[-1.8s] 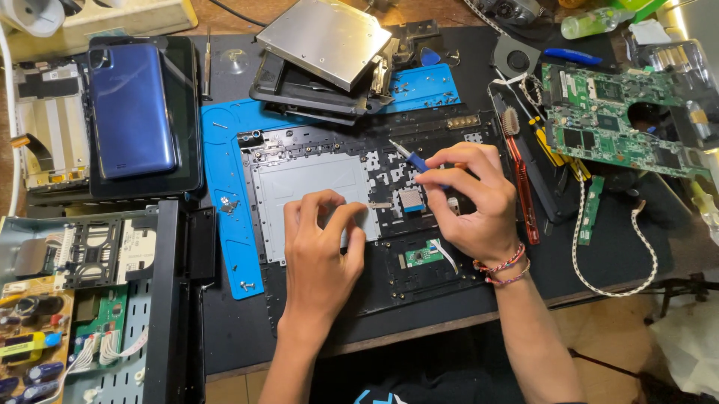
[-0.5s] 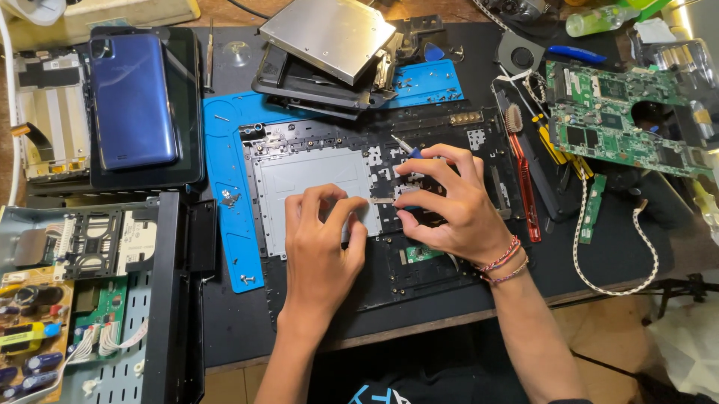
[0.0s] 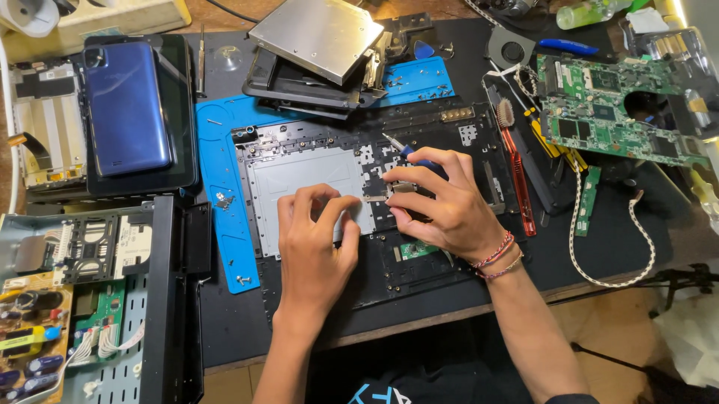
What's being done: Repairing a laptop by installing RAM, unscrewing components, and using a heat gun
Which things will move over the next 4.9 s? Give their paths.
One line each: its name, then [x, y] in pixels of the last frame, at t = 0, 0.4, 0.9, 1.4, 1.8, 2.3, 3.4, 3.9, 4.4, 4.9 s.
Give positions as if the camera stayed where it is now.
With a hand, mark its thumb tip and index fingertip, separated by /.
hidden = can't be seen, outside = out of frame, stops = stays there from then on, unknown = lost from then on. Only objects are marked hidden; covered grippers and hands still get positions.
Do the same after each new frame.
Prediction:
blue-handled pen tool: [409, 154] [406, 150] [405, 150] [403, 152] [411, 158] [407, 154] [525, 122] [516, 142] [518, 152] [515, 161]
left hand: [342, 217]/[355, 207] [342, 216]/[355, 206] [342, 216]/[355, 206] [344, 217]/[357, 207] [343, 217]/[355, 208] [344, 218]/[356, 208] [353, 217]/[366, 205] [366, 219]/[378, 203] [407, 184]/[411, 182] [446, 242]/[457, 234]
right hand: [395, 202]/[393, 206] [398, 205]/[394, 209] [397, 208]/[396, 212] [409, 195]/[405, 196] [401, 186]/[392, 180] [409, 178]/[393, 170] [536, 135]/[526, 110] [536, 141]/[511, 134] [534, 150]/[517, 141] [528, 160]/[511, 151]

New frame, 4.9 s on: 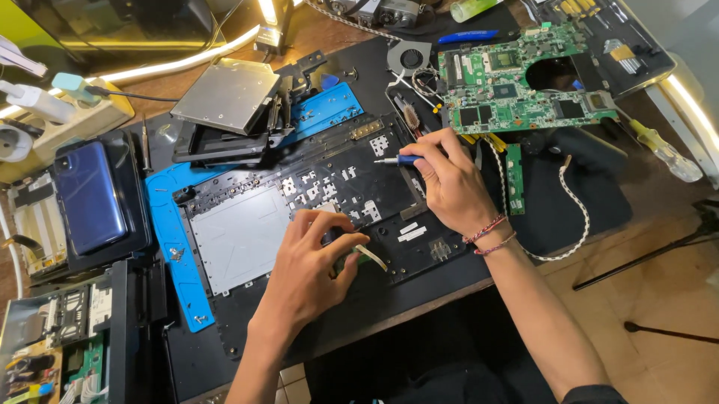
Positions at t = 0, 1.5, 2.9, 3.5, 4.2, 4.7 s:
blue-handled pen tool: [408, 160] [412, 162] hidden hidden hidden [455, 183]
black laptop palmrest with keyboard plate: [315, 229] [315, 229] [307, 236] [308, 239] stops
left hand: [357, 250]/[362, 241] [344, 239]/[344, 240] [234, 258]/[191, 238] [204, 261]/[155, 242] [202, 261]/[151, 240] [259, 258]/[208, 221]
right hand: [417, 158]/[404, 152] [409, 168]/[401, 157] [394, 200]/[397, 181] [372, 195]/[387, 169] [376, 198]/[386, 174] [446, 184]/[450, 163]

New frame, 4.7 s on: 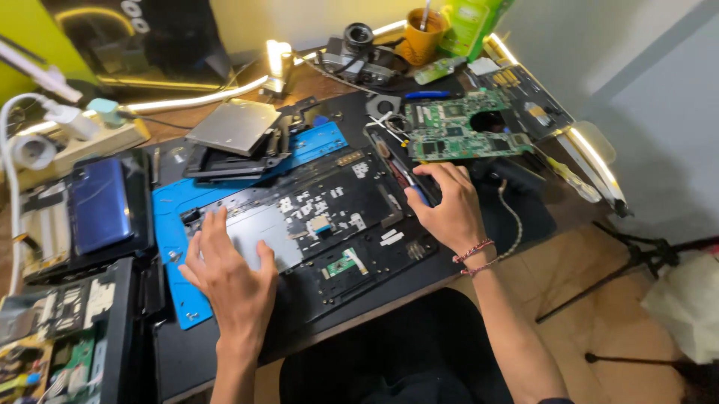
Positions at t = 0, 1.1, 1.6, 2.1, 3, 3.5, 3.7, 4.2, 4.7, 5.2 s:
black handheld heat gun with braided lanyard: [507, 172] [512, 177] [487, 177] [479, 204] [326, 186] [212, 197] [235, 175] [187, 203] [297, 153] [327, 133]
left hand: [261, 247]/[223, 210] [445, 187]/[442, 141] [484, 237]/[483, 217] [459, 230]/[458, 228] [248, 250]/[245, 223] [202, 253]/[208, 228] [202, 254]/[207, 235] [192, 254]/[178, 248] [198, 253]/[190, 244] [200, 252]/[195, 246]
right hand: [413, 190]/[415, 173] [515, 200]/[529, 165] [493, 202]/[506, 165] [496, 229]/[496, 180] [345, 190]/[317, 172] [228, 195]/[209, 177] [247, 177]/[229, 166] [202, 204]/[186, 185] [311, 154]/[297, 146] [339, 135]/[329, 124]

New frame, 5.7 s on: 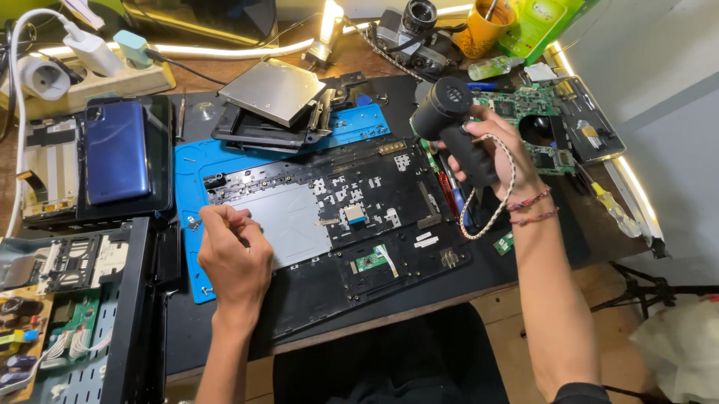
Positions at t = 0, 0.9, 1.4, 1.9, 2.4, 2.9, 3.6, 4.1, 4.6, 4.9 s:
black handheld heat gun with braided lanyard: [448, 119] [517, 227] [464, 249] [410, 273] [333, 266] [241, 282] [275, 253] [417, 229] [532, 192] [466, 228]
left hand: [237, 228]/[239, 222] [241, 230]/[245, 226] [242, 231]/[245, 227] [242, 231]/[243, 227] [213, 251]/[232, 237] [170, 307]/[199, 287] [193, 295]/[211, 290] [237, 272]/[263, 252] [306, 244]/[313, 210] [309, 242]/[315, 212]
right hand: [465, 125]/[453, 116] [548, 230]/[508, 209] [499, 249]/[460, 229] [437, 266]/[399, 247] [362, 265]/[325, 248] [267, 279]/[230, 262] [303, 249]/[268, 231] [443, 232]/[407, 199] [549, 213]/[539, 186] [496, 243]/[465, 200]

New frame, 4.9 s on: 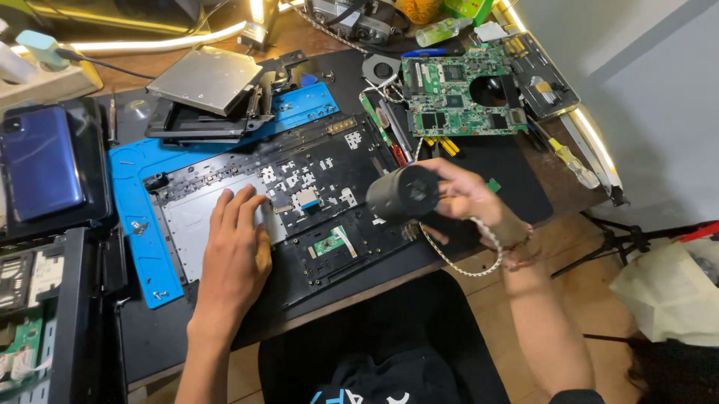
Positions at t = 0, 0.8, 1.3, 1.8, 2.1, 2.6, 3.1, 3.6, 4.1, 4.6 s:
black handheld heat gun with braided lanyard: [410, 196] [283, 170] [332, 161] [292, 176] [284, 180] [291, 175] [291, 179] [297, 180] [297, 177] [320, 163]
right hand: [439, 208]/[408, 168] [306, 175]/[286, 156] [351, 165]/[328, 151] [312, 178]/[291, 159] [304, 182]/[285, 163] [309, 178]/[289, 157] [312, 181]/[290, 159] [315, 183]/[292, 161] [318, 181]/[294, 162] [343, 171]/[316, 146]

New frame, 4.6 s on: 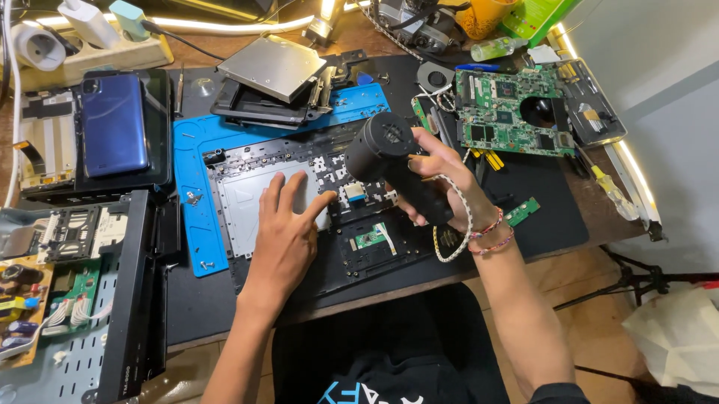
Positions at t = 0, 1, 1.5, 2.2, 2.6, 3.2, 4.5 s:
black handheld heat gun with braided lanyard: [389, 157] [558, 189] [577, 178] [557, 178] stops
left hand: [304, 220]/[328, 196] [306, 231]/[345, 198] [306, 223]/[332, 188] [303, 208]/[297, 175] [300, 207]/[296, 176] [300, 207]/[296, 177] [252, 204]/[221, 171]
right hand: [414, 166]/[387, 140] [560, 210]/[588, 184] [561, 192]/[590, 173] [340, 188]/[338, 186] [341, 188]/[340, 189] [338, 188]/[345, 188] [387, 162]/[403, 136]

